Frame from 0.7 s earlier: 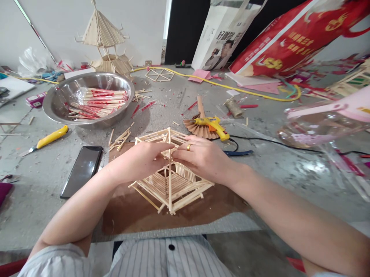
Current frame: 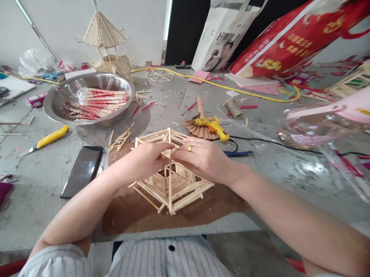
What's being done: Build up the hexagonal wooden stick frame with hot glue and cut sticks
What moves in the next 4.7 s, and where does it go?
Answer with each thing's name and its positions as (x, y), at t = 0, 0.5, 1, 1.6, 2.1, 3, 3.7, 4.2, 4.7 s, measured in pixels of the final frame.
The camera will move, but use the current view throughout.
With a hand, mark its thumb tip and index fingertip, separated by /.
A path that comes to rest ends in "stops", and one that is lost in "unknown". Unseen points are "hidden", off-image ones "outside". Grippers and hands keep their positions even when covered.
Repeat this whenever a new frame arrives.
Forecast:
left hand: (166, 159)/(177, 151) (166, 158)/(176, 150) (167, 158)/(177, 152) (169, 160)/(178, 153) (166, 161)/(183, 153) (165, 162)/(181, 154) (165, 161)/(182, 155) (166, 162)/(180, 157) (168, 162)/(180, 158)

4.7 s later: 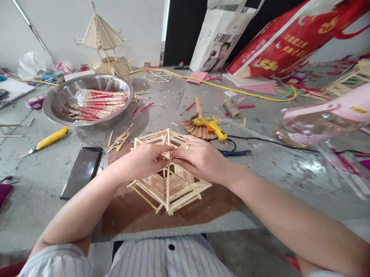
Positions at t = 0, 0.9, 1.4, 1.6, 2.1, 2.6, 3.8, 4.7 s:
left hand: (167, 161)/(178, 158) (167, 161)/(174, 151) (164, 162)/(176, 152) (165, 161)/(179, 154) (167, 162)/(178, 154) (169, 164)/(177, 155) (170, 165)/(176, 152) (168, 157)/(164, 165)
right hand: (173, 159)/(173, 160) (217, 154)/(216, 153) (187, 158)/(183, 158) (174, 159)/(173, 160) (172, 160)/(171, 161) (173, 159)/(173, 160) (170, 160)/(173, 161) (174, 159)/(165, 158)

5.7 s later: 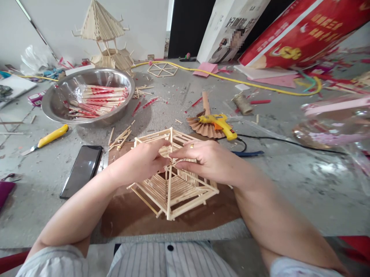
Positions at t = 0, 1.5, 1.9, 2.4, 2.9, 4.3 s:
left hand: (168, 160)/(173, 150) (168, 161)/(172, 151) (169, 160)/(168, 165) (170, 160)/(168, 164) (169, 161)/(168, 166) (170, 165)/(172, 163)
right hand: (176, 165)/(165, 158) (175, 161)/(175, 161) (174, 162)/(174, 163) (172, 160)/(173, 165) (172, 163)/(170, 166) (174, 164)/(169, 164)

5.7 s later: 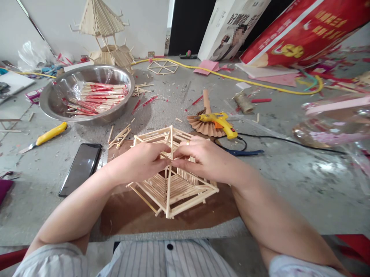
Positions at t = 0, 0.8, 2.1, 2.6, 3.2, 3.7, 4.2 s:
yellow hot glue gun: (220, 122) (220, 122) (220, 122) (220, 122) (220, 122) (218, 120) (231, 109)
brown pleated paper fan: (207, 119) (207, 119) (207, 119) (207, 119) (207, 119) (207, 119) (224, 106)
left hand: (167, 159)/(173, 159) (168, 161)/(179, 159) (170, 166)/(179, 160) (167, 167)/(181, 158) (168, 168)/(177, 150) stops
right hand: (172, 163)/(173, 163) (174, 162)/(173, 164) (173, 165)/(173, 163) (177, 162)/(173, 163) (235, 121)/(230, 121) (217, 124)/(220, 127) (229, 117)/(230, 116)

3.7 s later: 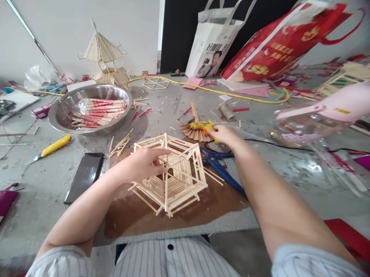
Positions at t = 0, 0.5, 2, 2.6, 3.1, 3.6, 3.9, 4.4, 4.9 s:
yellow hot glue gun: (206, 128) (216, 118) (209, 126) (213, 129) stops
brown pleated paper fan: (197, 127) (207, 117) (207, 126) (210, 127) stops
left hand: (165, 169)/(171, 153) (165, 170)/(171, 154) (157, 157)/(160, 154) (160, 161)/(160, 160) (158, 160)/(160, 161) (158, 159)/(160, 160) (158, 159)/(159, 160) (155, 159)/(162, 155) (141, 160)/(138, 170)
right hand: (206, 131)/(210, 133) (215, 125)/(216, 124) (209, 123)/(217, 128) (167, 160)/(164, 159) (165, 162)/(165, 158) (166, 164)/(165, 156) (165, 164)/(164, 156) (164, 166)/(158, 153) (164, 166)/(157, 149)

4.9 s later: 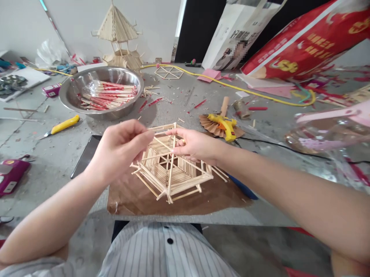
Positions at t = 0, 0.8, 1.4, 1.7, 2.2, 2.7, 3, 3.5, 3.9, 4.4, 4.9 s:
left hand: (152, 140)/(147, 150) (140, 175)/(153, 172) (120, 139)/(126, 136) (116, 141)/(122, 138) (141, 140)/(149, 135) (165, 149)/(167, 137) (171, 150)/(167, 134) (171, 151)/(167, 135) (170, 150)/(167, 137) stops

